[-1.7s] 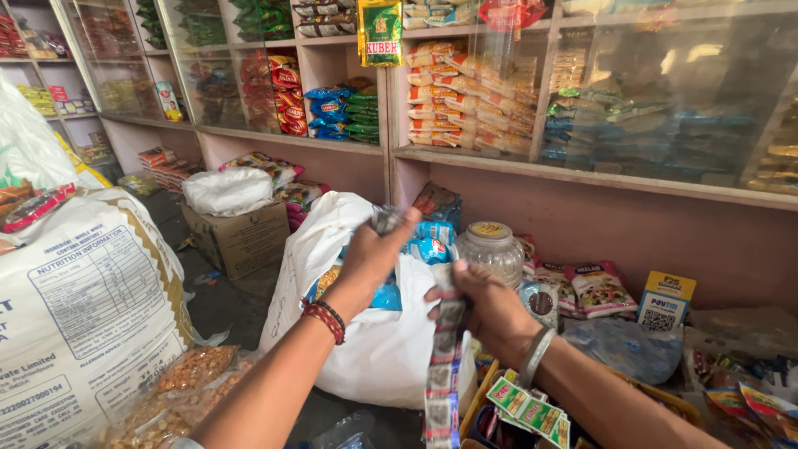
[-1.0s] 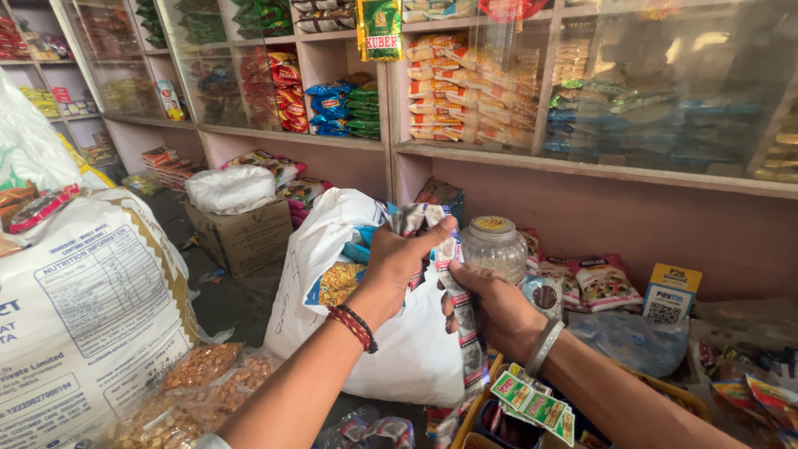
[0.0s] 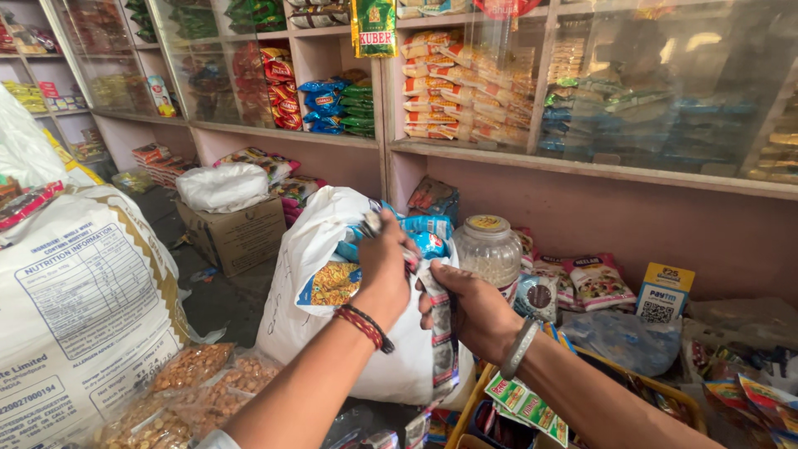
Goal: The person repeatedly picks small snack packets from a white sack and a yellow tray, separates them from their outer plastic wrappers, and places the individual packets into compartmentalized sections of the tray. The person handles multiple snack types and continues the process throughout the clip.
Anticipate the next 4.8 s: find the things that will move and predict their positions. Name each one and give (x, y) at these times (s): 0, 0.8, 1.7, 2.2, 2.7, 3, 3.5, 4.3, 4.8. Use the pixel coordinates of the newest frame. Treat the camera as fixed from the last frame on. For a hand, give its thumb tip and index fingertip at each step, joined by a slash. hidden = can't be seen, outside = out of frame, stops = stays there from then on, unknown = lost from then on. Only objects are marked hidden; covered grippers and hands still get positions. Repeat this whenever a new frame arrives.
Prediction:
strip of silver and purple sachets: (426, 277) (431, 266) (445, 281) (433, 267) (433, 275) (449, 275) (436, 267) (445, 287) (434, 257)
left hand: (386, 208)/(403, 238) (438, 228)/(438, 244) (443, 253)/(436, 265) (443, 222)/(441, 234) (404, 197)/(411, 227) (452, 246)/(435, 262) (442, 226)/(443, 241) (428, 225)/(414, 241) (438, 224)/(437, 231)
right hand: (436, 262)/(424, 281) (437, 272)/(425, 295) (460, 242)/(441, 260) (435, 268)/(422, 289) (440, 257)/(426, 277) (473, 235)/(451, 253) (440, 267)/(424, 295) (464, 250)/(449, 263) (448, 266)/(437, 283)

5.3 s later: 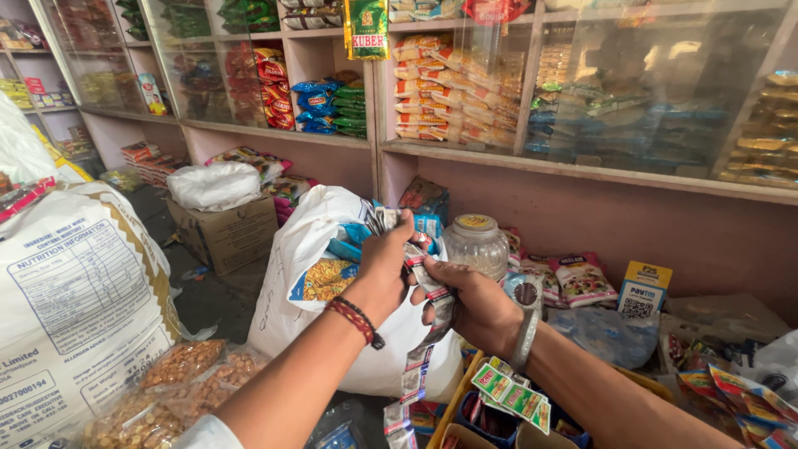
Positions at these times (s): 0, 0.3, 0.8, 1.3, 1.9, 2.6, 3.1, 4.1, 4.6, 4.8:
strip of silver and purple sachets: (416, 259) (430, 276) (430, 254) (420, 256) (422, 261) (416, 259) (445, 261) (419, 265) (436, 262) (435, 254)
left hand: (409, 209)/(417, 234) (389, 193)/(393, 208) (432, 222)/(425, 222) (418, 215)/(429, 227) (406, 204)/(416, 229) (409, 205)/(414, 219) (456, 247)/(446, 251) (411, 216)/(420, 239) (436, 252)/(428, 252) (442, 232)/(427, 238)
right hand: (431, 257)/(414, 274) (437, 250)/(424, 269) (444, 253)/(428, 272) (437, 262)/(419, 280) (432, 252)/(418, 270) (417, 293)/(416, 307) (464, 230)/(441, 250) (428, 264)/(414, 283) (466, 244)/(448, 255) (459, 251)/(433, 265)

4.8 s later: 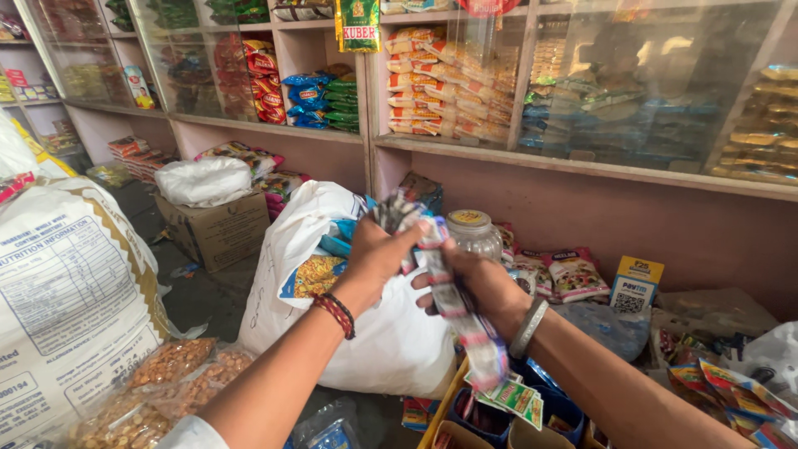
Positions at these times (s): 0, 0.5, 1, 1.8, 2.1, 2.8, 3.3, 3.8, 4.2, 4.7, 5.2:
strip of silver and purple sachets: (426, 247) (419, 248) (408, 251) (424, 248) (416, 245) (402, 237) (349, 211) (442, 246) (465, 247) (496, 241) (583, 296)
left hand: (434, 224)/(418, 231) (430, 230)/(427, 239) (413, 218)/(418, 236) (440, 237)/(432, 231) (429, 234)/(420, 236) (410, 203)/(414, 220) (368, 189)/(372, 206) (449, 224)/(459, 245) (457, 226)/(427, 232) (469, 213)/(509, 227) (547, 267)/(597, 287)
right hand: (450, 244)/(424, 259) (425, 270)/(414, 286) (424, 264)/(414, 286) (454, 237)/(431, 248) (426, 269)/(419, 276) (431, 248)/(420, 262) (433, 238)/(429, 254) (457, 239)/(466, 226) (469, 250)/(454, 248) (503, 274)/(523, 209) (590, 316)/(603, 281)

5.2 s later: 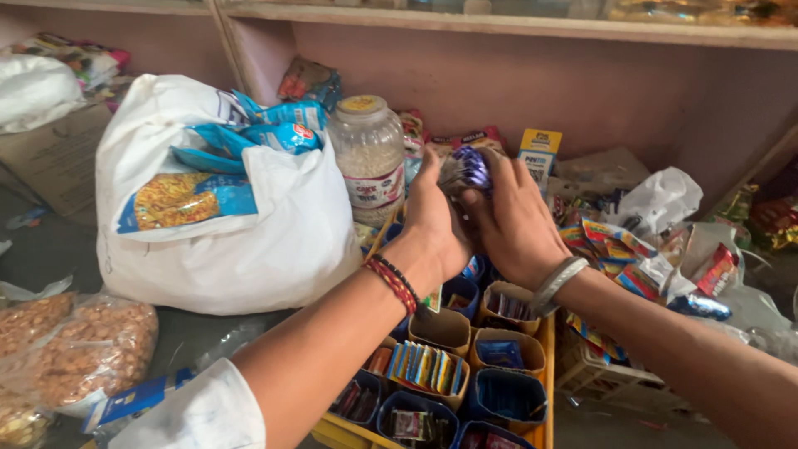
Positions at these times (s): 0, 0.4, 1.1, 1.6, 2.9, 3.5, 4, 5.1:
strip of silver and purple sachets: (465, 175) (479, 243) (460, 279) (452, 292) (435, 319) (438, 326) (442, 332) (445, 329)
strip of green and white sachets: (433, 299) (433, 299) (395, 260) (398, 259) (387, 273) stops
left hand: (426, 146)/(480, 162) (448, 235)/(466, 266) (409, 305)/(415, 305) (397, 290)/(406, 284) (432, 329)/(431, 315) (421, 327)/(427, 316) (437, 318)/(440, 333) (439, 329)/(435, 319)
right hand: (472, 197)/(486, 154) (480, 250)/(485, 235) (464, 291)/(474, 276) (459, 304)/(463, 283) (430, 337)/(440, 320) (426, 336)/(433, 326) (461, 337)/(456, 317) (457, 342)/(446, 329)

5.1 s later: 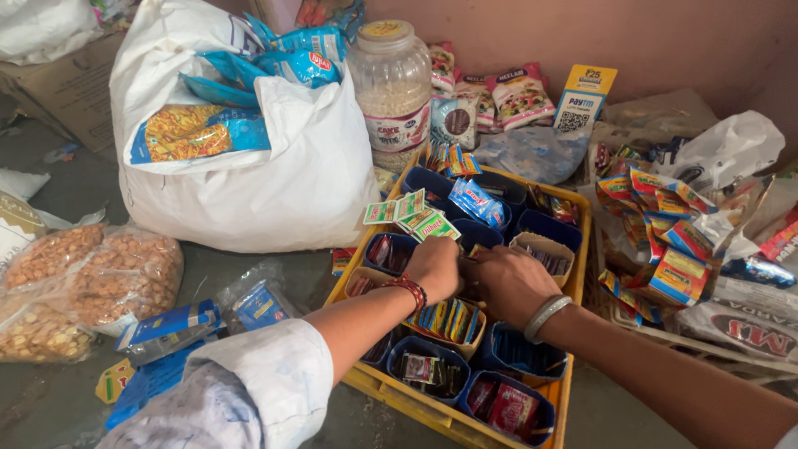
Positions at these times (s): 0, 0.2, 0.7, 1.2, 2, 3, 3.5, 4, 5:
strip of silver and purple sachets: (466, 274) (468, 278) (464, 291) stops
clear plastic wrapper: (256, 297) (256, 297) (256, 297) (256, 297) (277, 327) (292, 235) (291, 181) (273, 196) (219, 178)
blue packet with silver stripe: (259, 307) (259, 307) (259, 307) (259, 307) (269, 326) (288, 239) (305, 196) (284, 200) (236, 153)
left hand: (459, 276)/(456, 266) (465, 280)/(453, 272) (458, 250)/(454, 247) (380, 185)/(364, 195) (255, 308)/(249, 272) (247, 167)/(258, 170) (225, 146)/(239, 141) (220, 163)/(244, 152) (251, 170)/(215, 116)
right hand: (478, 288)/(466, 275) (475, 290)/(466, 273) (471, 264)/(474, 258) (432, 205)/(432, 198) (344, 224)/(327, 214) (287, 231)/(301, 157) (306, 163)/(313, 172) (292, 161)/(302, 181) (257, 166)/(269, 135)

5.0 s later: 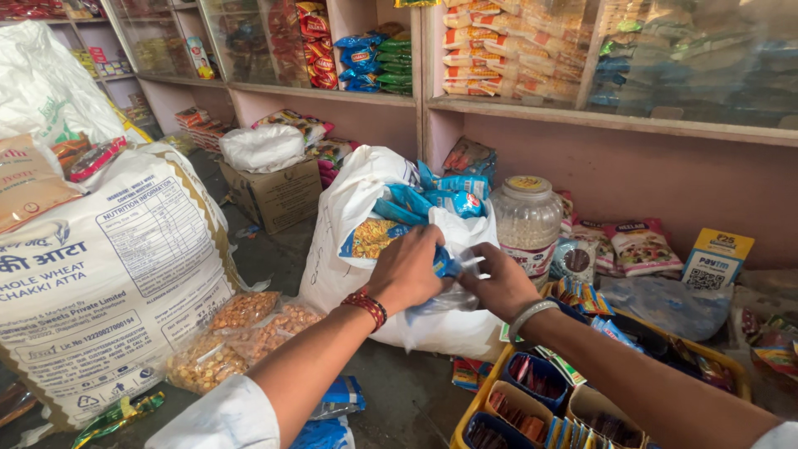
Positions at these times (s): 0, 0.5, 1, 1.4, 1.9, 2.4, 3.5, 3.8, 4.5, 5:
clear plastic wrapper: (451, 284) (461, 290) (456, 290) (431, 321) (418, 434) stops
blue packet with silver stripe: (445, 266) (453, 267) (453, 290) (363, 231) (431, 247) (459, 253) (459, 286) (457, 288) (436, 274) (444, 298)
left hand: (453, 279)/(439, 240) (456, 278)/(448, 240) (431, 264)/(418, 256) (360, 208)/(344, 203) (411, 229)/(399, 217) (462, 263)/(464, 227) (467, 245)/(461, 242) (469, 249)/(472, 253) (457, 255)/(457, 254) (464, 260)/(465, 263)
right hand: (454, 276)/(460, 254) (470, 292)/(469, 258) (463, 331)/(474, 263) (454, 344)/(460, 301) (461, 260)/(468, 247) (475, 255)/(477, 244) (478, 245)/(479, 240) (478, 249)/(481, 230) (474, 266)/(478, 256) (484, 275)/(477, 271)

